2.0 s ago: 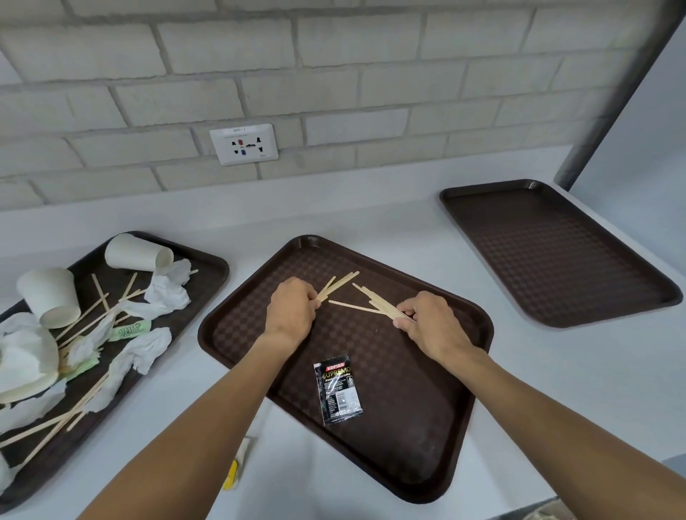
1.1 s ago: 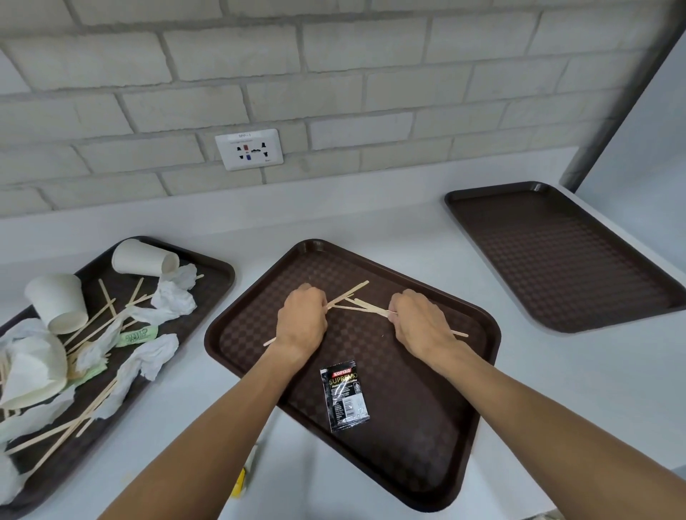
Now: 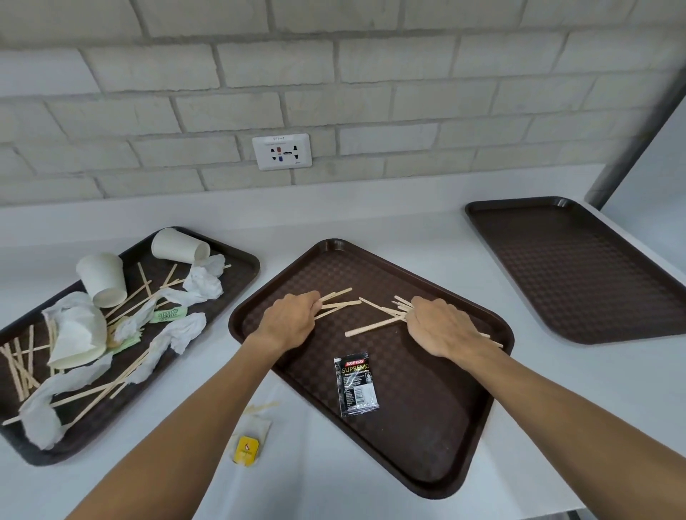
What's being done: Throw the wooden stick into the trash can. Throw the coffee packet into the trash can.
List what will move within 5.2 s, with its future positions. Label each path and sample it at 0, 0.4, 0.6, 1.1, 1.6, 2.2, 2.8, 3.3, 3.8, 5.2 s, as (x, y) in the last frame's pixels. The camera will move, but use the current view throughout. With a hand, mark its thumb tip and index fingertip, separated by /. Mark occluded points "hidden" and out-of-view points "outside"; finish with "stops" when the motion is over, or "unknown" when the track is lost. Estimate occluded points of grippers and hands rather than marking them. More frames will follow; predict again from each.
bunch of wooden stir sticks: (317, 308) (315, 308) (317, 305) (329, 303) (334, 305) (341, 276) (430, 274) outside outside hidden
bunch of wooden stir sticks: (407, 315) (410, 314) (404, 308) (410, 303) (407, 305) (394, 301) (510, 319) outside outside hidden
left hand: (320, 298)/(312, 314) (316, 312)/(312, 316) (322, 317)/(316, 317) (328, 310)/(330, 309) (329, 307)/(333, 308) (352, 272)/(361, 279) (436, 259)/(446, 288) outside outside outside
right hand: (412, 306)/(418, 316) (407, 305)/(415, 318) (402, 304)/(411, 313) (402, 304)/(405, 305) (411, 318)/(408, 310) (392, 302)/(389, 309) (501, 292)/(506, 328) outside outside outside

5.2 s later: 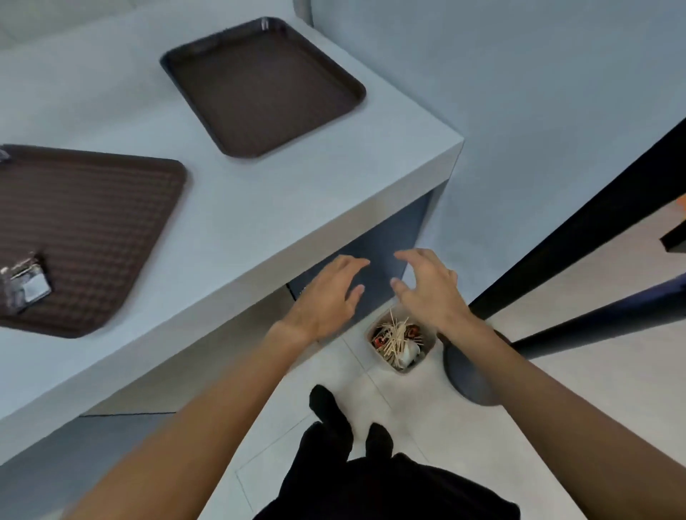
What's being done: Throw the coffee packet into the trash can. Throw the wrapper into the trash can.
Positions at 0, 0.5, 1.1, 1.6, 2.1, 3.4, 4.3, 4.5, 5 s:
black coffee packet: (25, 284) (25, 284) (35, 264) (44, 218) (304, 172) (403, 324) (359, 362) hidden hidden
left hand: (363, 285)/(367, 258) (125, 271)/(115, 243) (24, 269)/(33, 249) (57, 219)/(60, 215) (258, 190)/(256, 176) (390, 213)/(401, 173) (160, 219)/(154, 182) (12, 278)/outside outside
right hand: (394, 279)/(394, 253) (215, 233)/(202, 213) (76, 237)/(66, 222) (75, 209)/(80, 188) (330, 176)/(333, 174) (413, 328)/(416, 320) (212, 181)/(195, 156) (64, 235)/(33, 218) outside

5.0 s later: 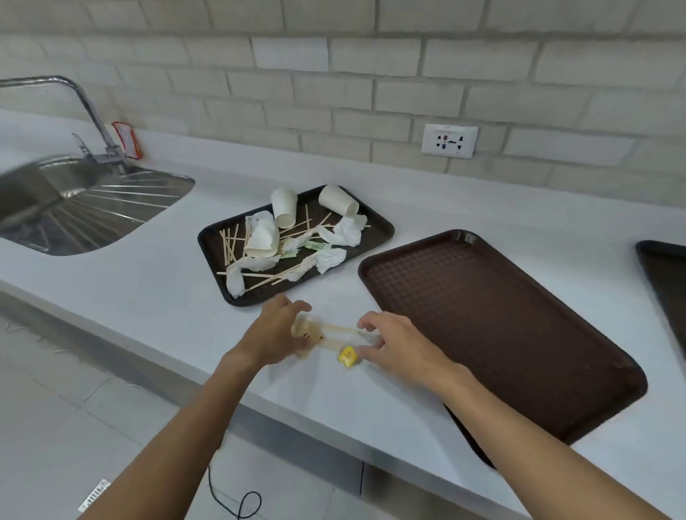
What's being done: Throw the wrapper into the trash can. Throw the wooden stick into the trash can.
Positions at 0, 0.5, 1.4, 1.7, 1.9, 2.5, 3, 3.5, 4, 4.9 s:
brown paper wrapper: (307, 338) (312, 335) outside outside outside outside stops
white sachet with yellow tag: (353, 352) (354, 350) outside outside outside outside stops
left hand: (312, 342)/(310, 311) (321, 332)/(319, 319) outside outside outside outside outside (354, 386)/(355, 362) (303, 341)/(302, 309) (304, 334)/(303, 336)
right hand: (356, 348)/(357, 329) (350, 345)/(354, 327) outside outside outside outside outside (458, 396)/(447, 368) (344, 354)/(345, 319) (340, 340)/(342, 345)

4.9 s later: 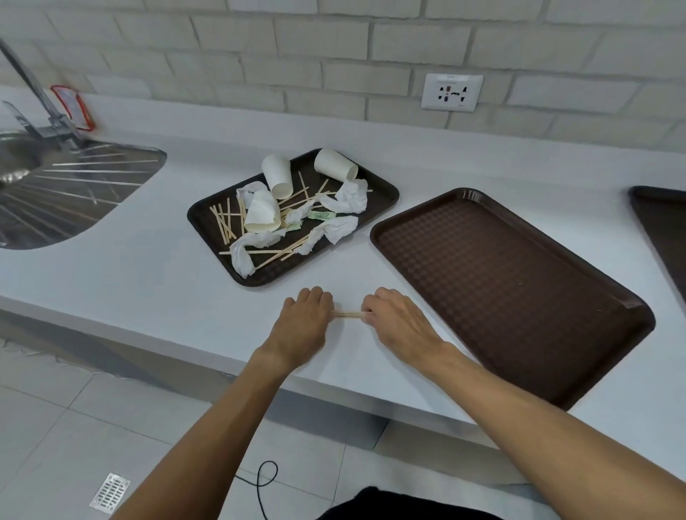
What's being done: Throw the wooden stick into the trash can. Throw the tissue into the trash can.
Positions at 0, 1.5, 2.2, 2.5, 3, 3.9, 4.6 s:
few wooden stir sticks: (349, 314) (369, 297) outside outside outside hidden hidden
left hand: (328, 308)/(327, 310) (347, 286)/(349, 284) outside outside outside outside (609, 369)/(601, 339)
right hand: (368, 310)/(370, 315) (385, 311)/(392, 324) outside outside outside outside (675, 384)/(662, 354)

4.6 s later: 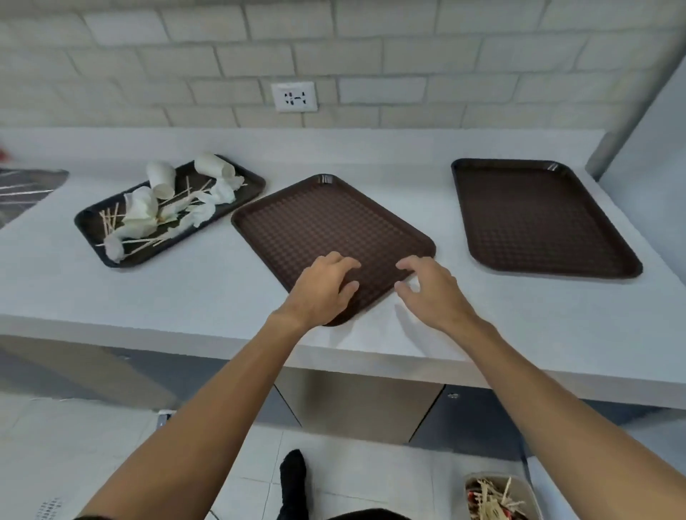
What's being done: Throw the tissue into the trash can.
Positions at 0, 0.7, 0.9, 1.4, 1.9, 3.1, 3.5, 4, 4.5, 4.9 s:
crumpled white tissue: (193, 218) (193, 218) (195, 213) (189, 207) (228, 209) (526, 374) outside outside outside outside
small twisted white tissue: (175, 208) (175, 208) (175, 208) (175, 208) (197, 196) (478, 346) (548, 508) (508, 507) (503, 503) (503, 503)
left hand: (357, 281)/(359, 262) (168, 220)/(168, 207) (179, 218)/(180, 207) (186, 199)/(187, 198) (198, 193)/(199, 192) (461, 341)/(461, 342) (531, 498)/(543, 505) (502, 514)/(503, 504) (513, 481)/(522, 476) (500, 408)/(512, 392)
right hand: (396, 283)/(396, 265) (216, 213)/(214, 200) (205, 205)/(203, 190) (187, 196)/(192, 192) (232, 200)/(230, 197) (532, 376)/(543, 377) outside outside outside/(553, 511) (542, 421)/(541, 398)

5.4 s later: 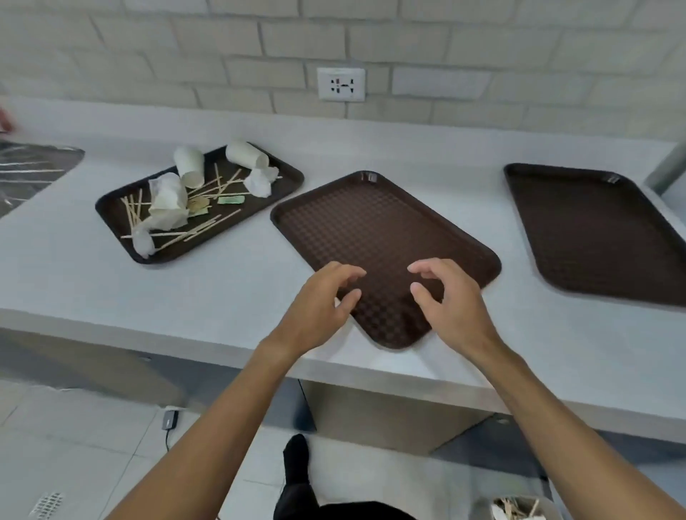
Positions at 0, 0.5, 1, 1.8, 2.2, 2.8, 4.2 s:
long crumpled white tissue: (149, 231) (149, 231) (175, 226) (226, 192) (327, 215) (628, 480) outside
wadded white tissue: (260, 181) (260, 181) (253, 179) (275, 177) (387, 223) outside outside
left hand: (360, 292)/(365, 274) (179, 213)/(178, 200) (164, 215)/(166, 214) (222, 190)/(222, 191) (323, 210)/(324, 208) (621, 470)/(635, 467) (594, 514)/(603, 504)
right hand: (414, 286)/(407, 270) (256, 207)/(249, 199) (244, 180)/(241, 160) (272, 171)/(272, 172) (390, 212)/(393, 214) outside outside

